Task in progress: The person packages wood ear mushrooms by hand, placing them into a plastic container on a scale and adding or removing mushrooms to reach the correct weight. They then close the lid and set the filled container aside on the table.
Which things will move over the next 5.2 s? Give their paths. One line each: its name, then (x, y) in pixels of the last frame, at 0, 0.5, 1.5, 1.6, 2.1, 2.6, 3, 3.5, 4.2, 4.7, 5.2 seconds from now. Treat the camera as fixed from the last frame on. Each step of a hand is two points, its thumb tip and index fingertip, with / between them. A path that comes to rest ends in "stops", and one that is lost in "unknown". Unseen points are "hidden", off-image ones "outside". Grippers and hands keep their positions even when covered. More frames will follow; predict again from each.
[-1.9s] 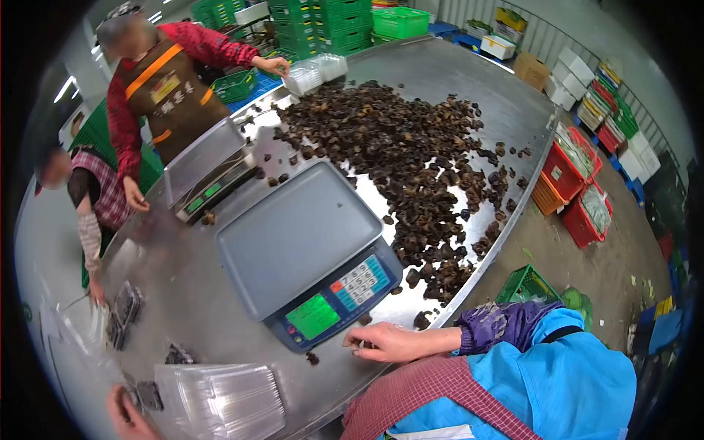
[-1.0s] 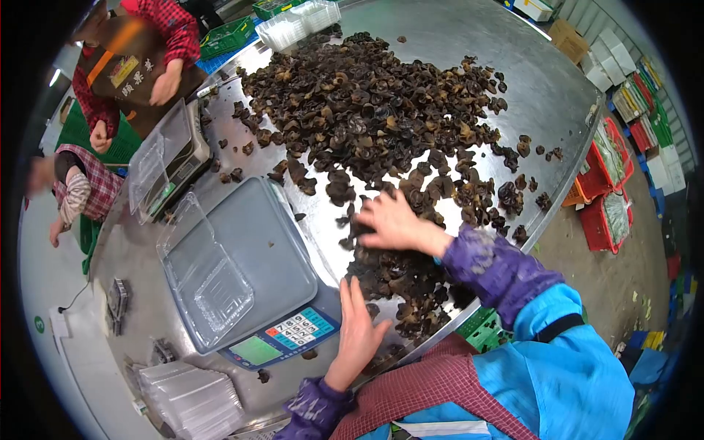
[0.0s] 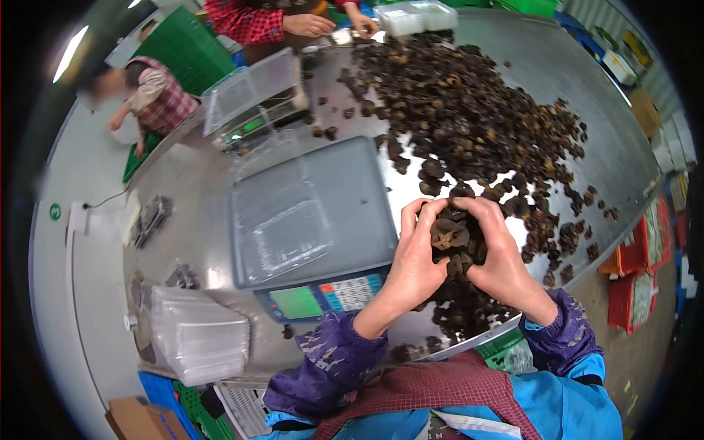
clear plastic clamshell container: (282, 211) (282, 211) (282, 211) (282, 211) (282, 211) (282, 211) (331, 213) (346, 220) (172, 232) stops
handful of wood ear mushrooms: (454, 236) (276, 232) (319, 232) (319, 232) (319, 232) (319, 232) (319, 232) (340, 221) (172, 233) stops
few wood ear mushroom pieces: hidden hidden (443, 212) (399, 204) (291, 223) hidden hidden hidden hidden hidden hidden
left hand: (445, 257)/(444, 200) (270, 256)/(253, 217) (249, 271)/(232, 248) (263, 269)/(247, 244) (273, 269)/(259, 241) (254, 213)/(238, 192) (229, 193)/(254, 181) (288, 277)/(286, 246) (190, 360)/(174, 342) unknown
right hand: (470, 256)/(459, 201) (298, 235)/(270, 218) (443, 209)/(436, 200) (395, 211)/(387, 197) (306, 241)/(290, 220) (430, 221)/(430, 220) (398, 224)/(397, 215) (375, 245)/(380, 235) (364, 310)/(360, 297) unknown

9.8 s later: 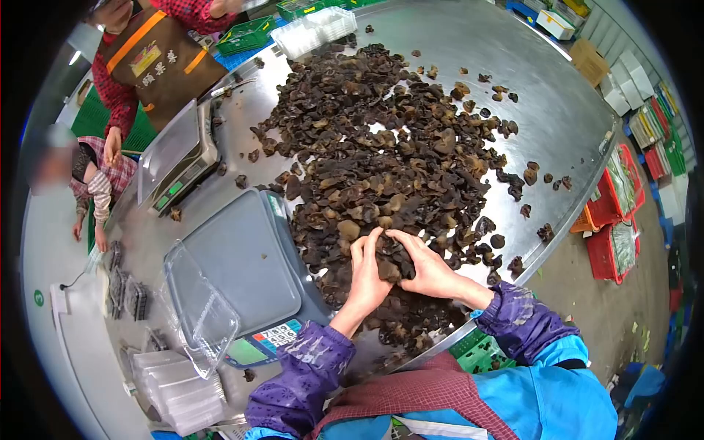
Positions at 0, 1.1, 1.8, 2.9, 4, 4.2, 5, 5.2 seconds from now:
clear plastic clamshell container: (200, 308) (200, 308) (200, 308) (200, 308) (209, 259) (213, 257) (203, 268) (203, 268)
handful of wood ear mushrooms: (393, 257) (210, 281) (205, 282) (200, 294) (203, 291) stops
left hand: (395, 276)/(378, 227) (221, 301)/(193, 266) (207, 307)/(189, 285) (276, 427)/(281, 433) (212, 315)/(192, 297) (209, 316)/(191, 294) (181, 279)/(169, 266) (180, 268)/(167, 258)
right hand: (400, 281)/(392, 230) (232, 292)/(203, 258) (237, 261)/(232, 244) (218, 267)/(203, 245) (231, 279)/(202, 265) (235, 275)/(208, 258) (238, 282)/(231, 276) (249, 258)/(242, 247)

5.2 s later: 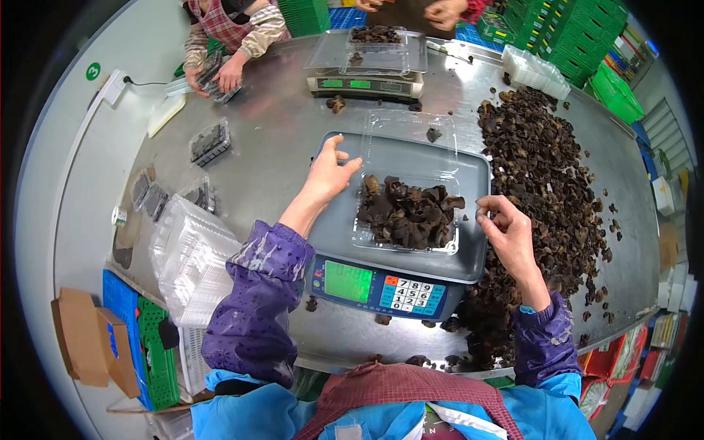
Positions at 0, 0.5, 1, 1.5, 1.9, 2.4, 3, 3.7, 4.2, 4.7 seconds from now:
clear plastic clamshell container: (408, 186) (407, 187) (416, 210) (413, 214) (406, 214) (313, 180) (114, 225) hidden hidden hidden
handful of wood ear mushrooms: (408, 213) (408, 213) (412, 209) (410, 214) (406, 214) (320, 172) (114, 225) hidden hidden hidden
left hand: (361, 162)/(339, 139) (373, 147)/(353, 138) (351, 208)/(361, 195) (370, 246)/(362, 203) (359, 250)/(361, 205) (315, 223)/(298, 187) (240, 360)/(231, 344) (244, 396)/(236, 388) (258, 397)/(251, 388) (260, 394)/(253, 385)
right hand: (480, 219)/(480, 205) (446, 226)/(446, 199) (478, 226)/(479, 198) (475, 220)/(470, 193) (457, 254)/(461, 227) (431, 228)/(437, 191) (216, 294)/(204, 287) (218, 301)/(213, 284) (214, 289)/(212, 278) (214, 288)/(218, 277)

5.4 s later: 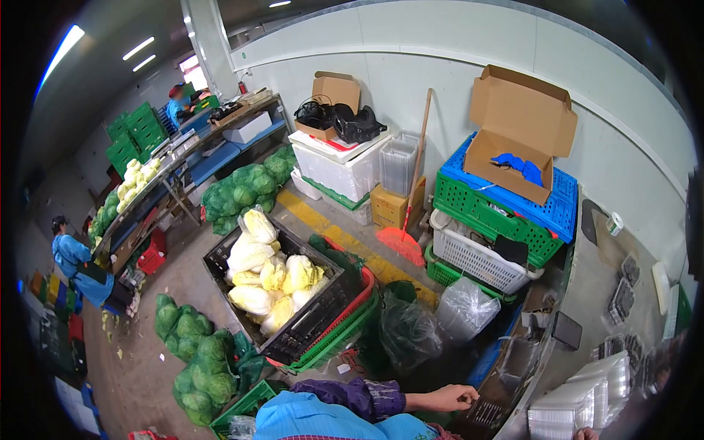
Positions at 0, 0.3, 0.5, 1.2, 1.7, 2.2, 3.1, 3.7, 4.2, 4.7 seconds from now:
left hand: (467, 406)/(474, 398) (467, 407)/(475, 398) (468, 405)/(475, 397) (465, 405)/(471, 397) (460, 405)/(467, 397) (454, 407)/(461, 398) (449, 409)/(457, 400) (445, 417)/(444, 418) outside/(427, 439) outside
right hand: (579, 434)/(576, 434) (577, 433)/(575, 431) (575, 431)/(575, 428) (571, 430)/(572, 428) (568, 430)/(572, 424) (562, 434)/(566, 426) (561, 430)/(565, 426) (561, 431)/(563, 426) (560, 428)/(565, 422) (561, 428)/(564, 419)

